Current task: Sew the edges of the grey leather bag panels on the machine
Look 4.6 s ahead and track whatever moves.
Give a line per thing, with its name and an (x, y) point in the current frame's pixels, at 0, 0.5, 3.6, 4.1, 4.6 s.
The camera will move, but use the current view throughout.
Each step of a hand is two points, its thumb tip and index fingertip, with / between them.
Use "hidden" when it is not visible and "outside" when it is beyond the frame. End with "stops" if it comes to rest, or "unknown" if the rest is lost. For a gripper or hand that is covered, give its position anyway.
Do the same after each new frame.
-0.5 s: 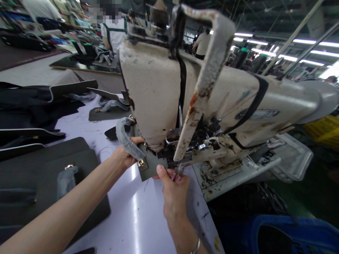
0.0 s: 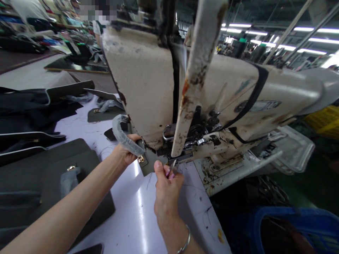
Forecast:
grey leather bag panel with plastic-wrapped handle: (141, 148) (128, 139) (108, 179) (100, 182) (128, 207)
right hand: (159, 162)/(161, 180) (159, 159)/(158, 176) (162, 159)/(154, 168) (158, 158)/(151, 166) (160, 160)/(156, 169)

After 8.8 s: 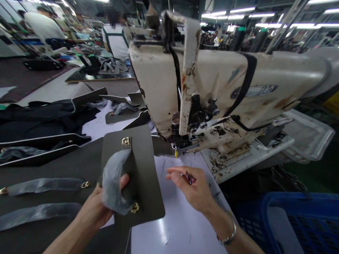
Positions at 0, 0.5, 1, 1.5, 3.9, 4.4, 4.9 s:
grey leather bag panel with plastic-wrapped handle: (151, 175) (148, 151) (148, 141) (146, 136) (126, 183) (129, 183) (155, 159)
pink thread snips: (188, 178) (189, 169) (188, 157) (186, 156) (189, 154) (191, 158) (193, 155)
right hand: (173, 174)/(168, 171) (170, 169)/(167, 177) (173, 151)/(167, 162) (172, 148)/(166, 160) (176, 150)/(184, 162) (176, 155)/(182, 167) (180, 153)/(183, 165)

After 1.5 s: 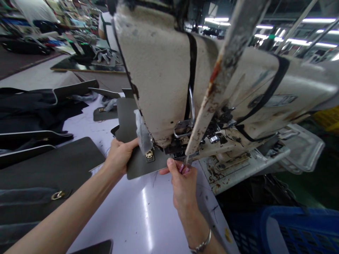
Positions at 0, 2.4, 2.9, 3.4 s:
grey leather bag panel with plastic-wrapped handle: (139, 141) (109, 199) (114, 199) (148, 169)
pink thread snips: (185, 167) (188, 164) (190, 169) (193, 165)
left hand: (147, 139)/(141, 129) (147, 209)/(141, 186) (157, 200)/(147, 180) (157, 189)/(165, 184)
right hand: (169, 157)/(161, 170) (174, 159)/(181, 174) (173, 164)/(179, 179) (178, 163)/(180, 177)

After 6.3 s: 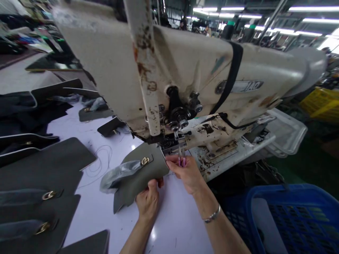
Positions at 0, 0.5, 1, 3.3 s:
grey leather bag panel with plastic-wrapped handle: (139, 175) (131, 178) (135, 174) (135, 175)
pink thread snips: (182, 158) (180, 158) (181, 152) (182, 169)
right hand: (165, 163)/(164, 161) (164, 160)/(163, 162) (160, 162)/(165, 160) (165, 168)/(167, 183)

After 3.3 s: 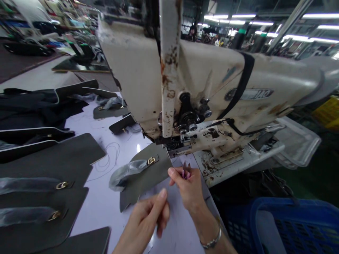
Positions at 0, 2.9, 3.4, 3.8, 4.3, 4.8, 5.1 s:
grey leather bag panel with plastic-wrapped handle: (141, 173) (106, 169) (102, 172) (112, 184) (145, 195) (167, 190) (168, 189)
pink thread snips: (186, 171) (171, 161) (169, 159) (171, 159) (177, 158) (182, 151) (181, 156)
right hand: (170, 169)/(170, 184) (160, 150)/(155, 162) (160, 148)/(154, 160) (160, 149)/(153, 160) (161, 153)/(160, 165) (161, 155)/(164, 157) (161, 161)/(166, 164)

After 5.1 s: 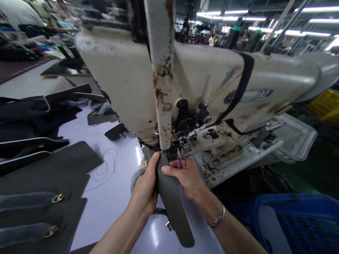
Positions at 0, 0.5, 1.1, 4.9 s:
grey leather bag panel with plastic-wrapped handle: (169, 196) (166, 202) (167, 196) hidden
pink thread snips: (181, 160) (184, 165) (188, 172) (178, 158)
right hand: (161, 167)/(166, 170) (163, 171)/(166, 180) (169, 176)/(169, 175) (163, 155)/(160, 162)

